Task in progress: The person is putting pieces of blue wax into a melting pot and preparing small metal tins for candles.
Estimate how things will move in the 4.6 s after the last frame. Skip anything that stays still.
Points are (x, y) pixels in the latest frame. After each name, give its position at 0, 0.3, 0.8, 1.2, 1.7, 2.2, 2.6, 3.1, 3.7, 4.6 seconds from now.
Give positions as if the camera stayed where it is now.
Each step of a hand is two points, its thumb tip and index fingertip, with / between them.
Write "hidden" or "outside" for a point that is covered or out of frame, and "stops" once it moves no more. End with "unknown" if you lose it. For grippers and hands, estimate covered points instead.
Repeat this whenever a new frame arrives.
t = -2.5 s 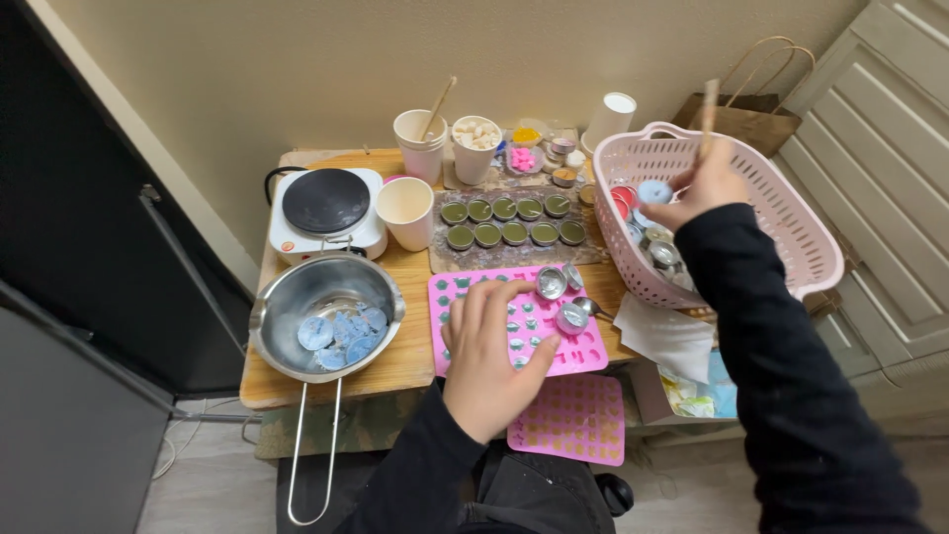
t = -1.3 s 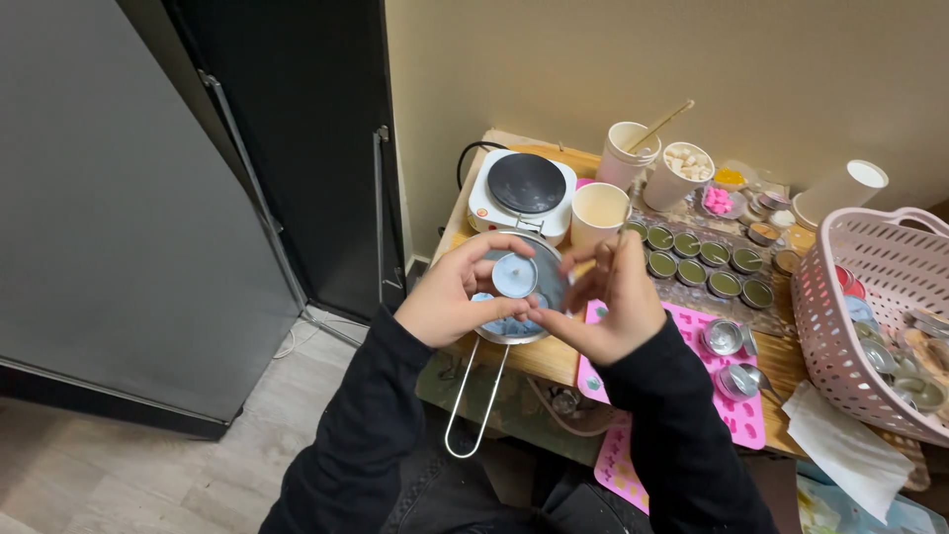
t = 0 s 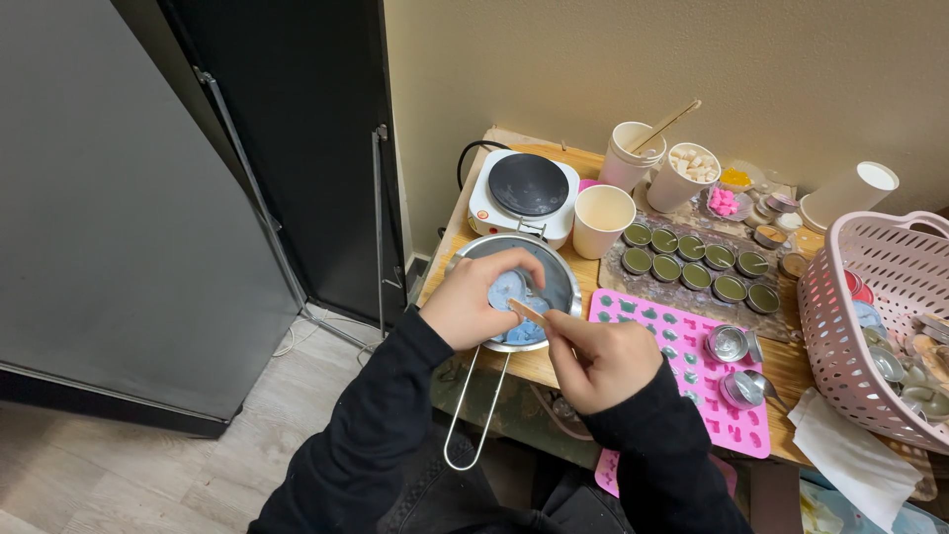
wooden craft stick: (534, 316) (530, 316) (522, 314) (521, 313) (519, 309) (518, 298) (523, 295) (529, 297) (519, 293) (514, 279)
left hand: (519, 311)/(532, 283) (518, 318)/(520, 296) (522, 317)/(520, 299) (526, 316)/(520, 299) (522, 315)/(520, 297) (526, 312)/(525, 295) (525, 313)/(523, 295) (497, 316)/(514, 296) (496, 296)/(514, 285) (496, 300)/(513, 270)
right hand: (554, 337)/(548, 323) (548, 336)/(543, 322) (537, 331)/(531, 315) (531, 323)/(527, 317) (527, 320)/(529, 317) (525, 311)/(529, 317) (535, 307)/(536, 314) (546, 303)/(548, 311) (538, 295)/(544, 301) (536, 295)/(525, 278)

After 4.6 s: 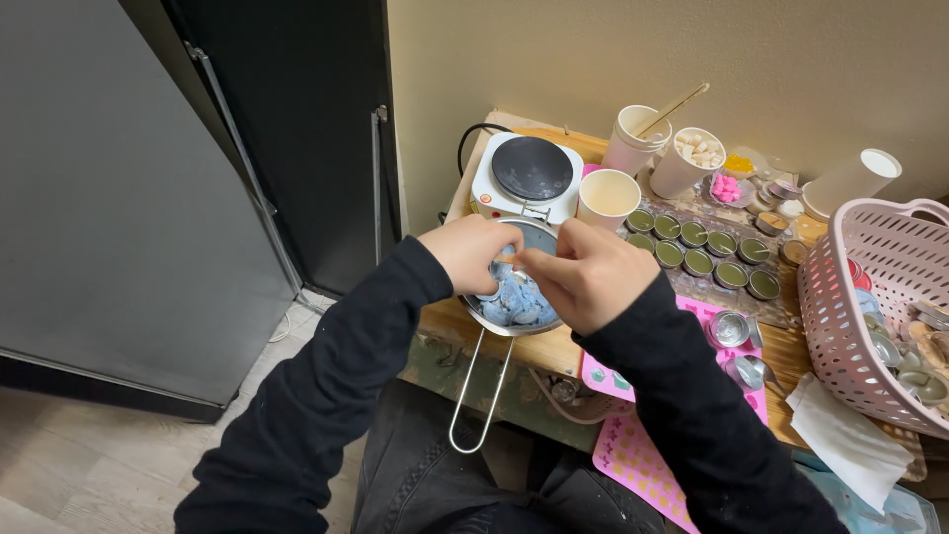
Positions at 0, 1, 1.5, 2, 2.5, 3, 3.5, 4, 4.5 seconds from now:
wooden craft stick: (515, 260) (532, 245) (541, 237) (532, 226) (504, 235) (530, 251) (566, 270) (555, 275) (567, 273)
left hand: (496, 284)/(513, 254) (488, 277)/(504, 263) (505, 282)/(519, 251) (507, 286)/(510, 263) (504, 287)/(506, 260) (489, 272)/(499, 256) (523, 288)/(523, 266) (522, 296)/(530, 267) (528, 294)/(536, 261)
right hand: (537, 276)/(526, 260) (535, 263)/(539, 260) (512, 241)/(523, 233) (507, 241)/(519, 230) (492, 242)/(498, 236) (544, 232)/(541, 233) (569, 264)/(561, 256) (559, 270)/(540, 267) (567, 268)/(554, 259)

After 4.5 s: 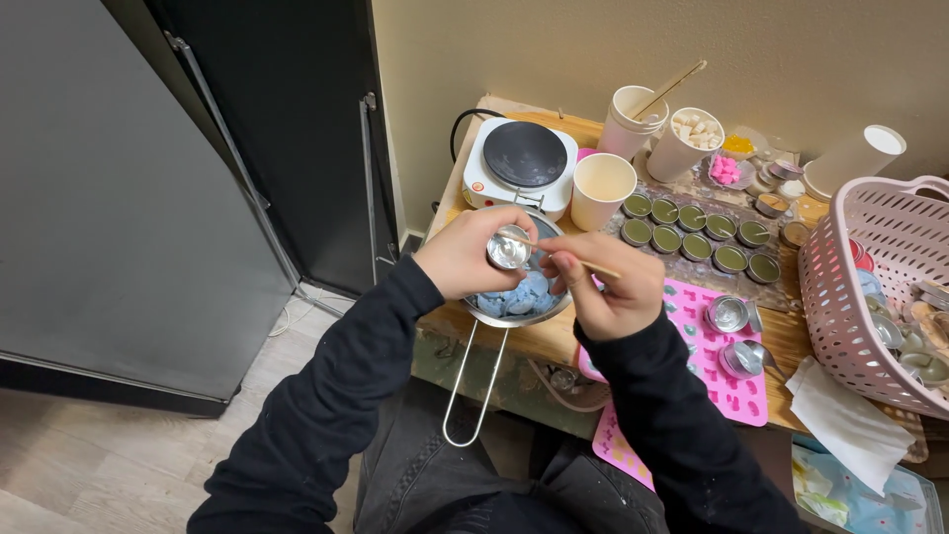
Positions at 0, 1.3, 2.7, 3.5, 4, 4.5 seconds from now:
left hand: (522, 279)/(529, 244) (523, 277)/(529, 242) (507, 267)/(533, 246) (504, 259)/(523, 244) (500, 253)/(519, 239) (494, 262)/(507, 240)
right hand: (559, 251)/(545, 242) (571, 253)/(552, 251) (556, 269)/(547, 263) (562, 261)/(548, 255) (555, 270)/(545, 266) (557, 274)/(550, 264)

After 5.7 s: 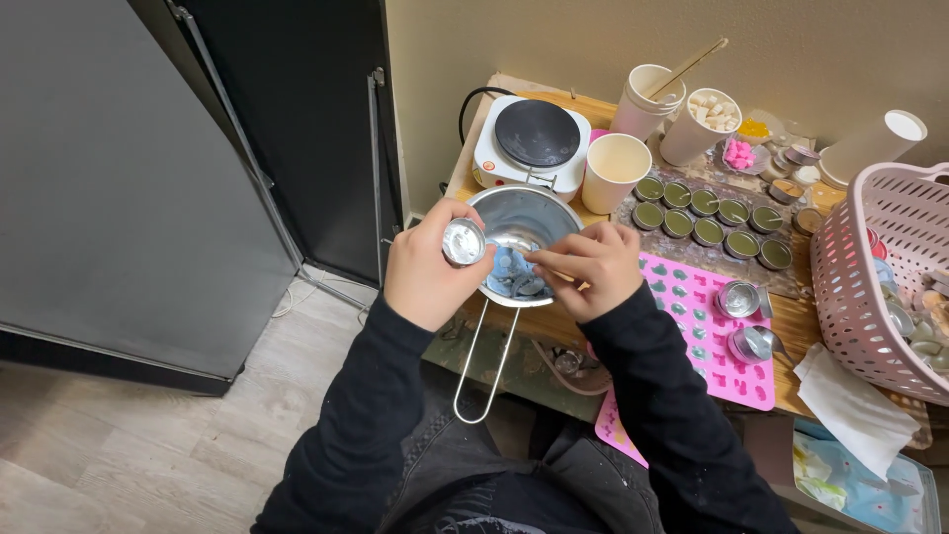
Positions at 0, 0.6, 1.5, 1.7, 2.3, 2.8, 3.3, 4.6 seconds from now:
wooden craft stick: (546, 263) (541, 243) (604, 271) (665, 294) (830, 369) (872, 388) outside (934, 188)
metal tealight tin with blue wax: (463, 242) (463, 263) (534, 345) (632, 381) (760, 396) (751, 389) hidden (747, 379)
left hand: (494, 248)/(474, 223) (499, 270)/(476, 246) (577, 358)/(551, 316) (662, 418)/(656, 359) (766, 423)/(775, 370) (751, 412)/(777, 371) (918, 361)/(932, 293) (843, 254)/(842, 246)
right hand: (542, 274)/(530, 258) (540, 251)/(533, 241) (607, 275)/(607, 260) (671, 303)/(675, 288) (836, 410)/(851, 396) (877, 419)/(893, 391) (906, 293)/outside (863, 255)/(917, 229)

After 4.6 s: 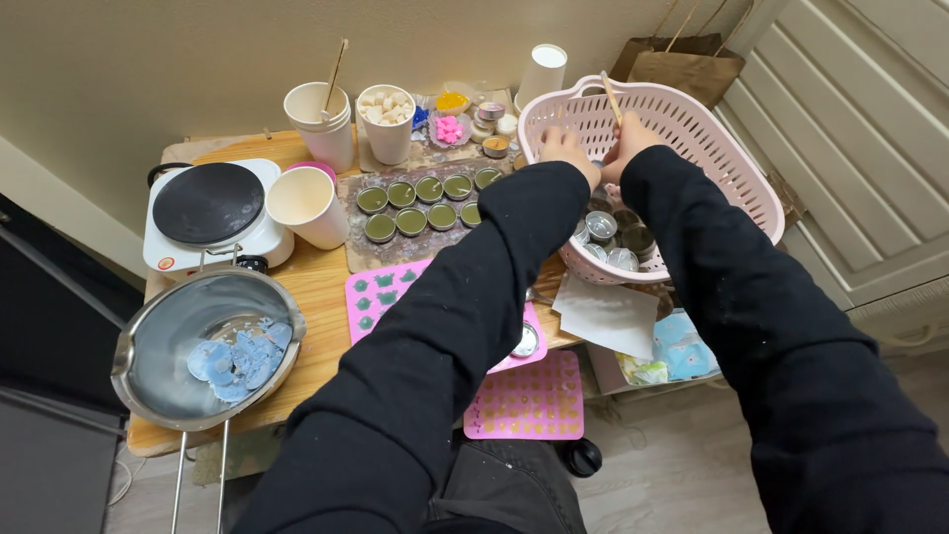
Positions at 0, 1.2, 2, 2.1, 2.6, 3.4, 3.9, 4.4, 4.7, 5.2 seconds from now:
wooden craft stick: (611, 101) (703, 87) (682, 105) (689, 102) (754, 189) (644, 314) (626, 313) (620, 314) (629, 314) (695, 332)
metal tealight tin with blue wax: hidden hidden (602, 194) (600, 190) (591, 204) (528, 317) (519, 325) (520, 329) (514, 320) (493, 321)
metal tin with blue wax residue: hidden (641, 162) (631, 179) (635, 176) (642, 250) (559, 327) (554, 329) (549, 326) (546, 324) (616, 319)
left hand: (577, 180)/(577, 173) (581, 177)/(580, 175) (568, 211)/(573, 189) (574, 204)/(578, 180) (589, 236)/(586, 191) (525, 346)/(527, 296) (524, 351)/(531, 297) (526, 352)/(534, 302) (518, 340)/(527, 295) (512, 348)/(510, 300)
right hand: (595, 173)/(618, 137) (639, 176)/(682, 135) (630, 191)/(668, 152) (635, 190)/(673, 151) (635, 269)/(698, 213) (571, 331)/(607, 323) (553, 335)/(592, 325) (552, 341)/(585, 335) (560, 338)/(595, 329) (611, 333)/(662, 330)

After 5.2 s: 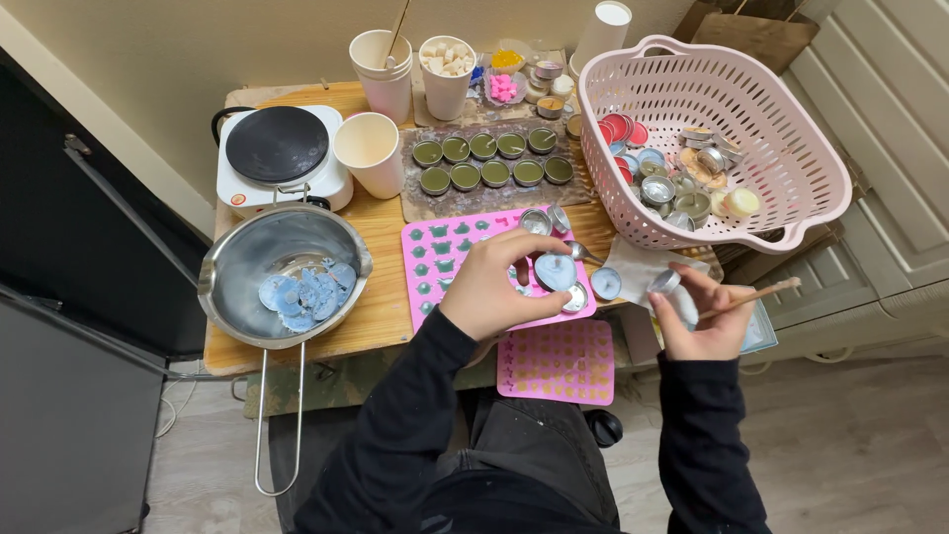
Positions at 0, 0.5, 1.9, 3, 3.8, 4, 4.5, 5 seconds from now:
wooden craft stick: (749, 298) (714, 286) (280, 282) (294, 304) (281, 301) stops
metal tealight tin with blue wax: (555, 270) (561, 285) (245, 281) (269, 284) (267, 279) stops
metal tin with blue wax residue: (666, 282) (645, 282) (588, 304) stops
left hand: (567, 300)/(566, 253) (580, 322)/(575, 256) (276, 306)/(251, 252) (292, 298)/(286, 279) stops
right hand: (657, 298)/(712, 296) (640, 295)/(690, 301) (311, 296)/(310, 301) (331, 322)/(318, 304) (299, 316)/(300, 305) (298, 313)/(300, 305) (295, 308)/(298, 304) (291, 308)/(293, 303)

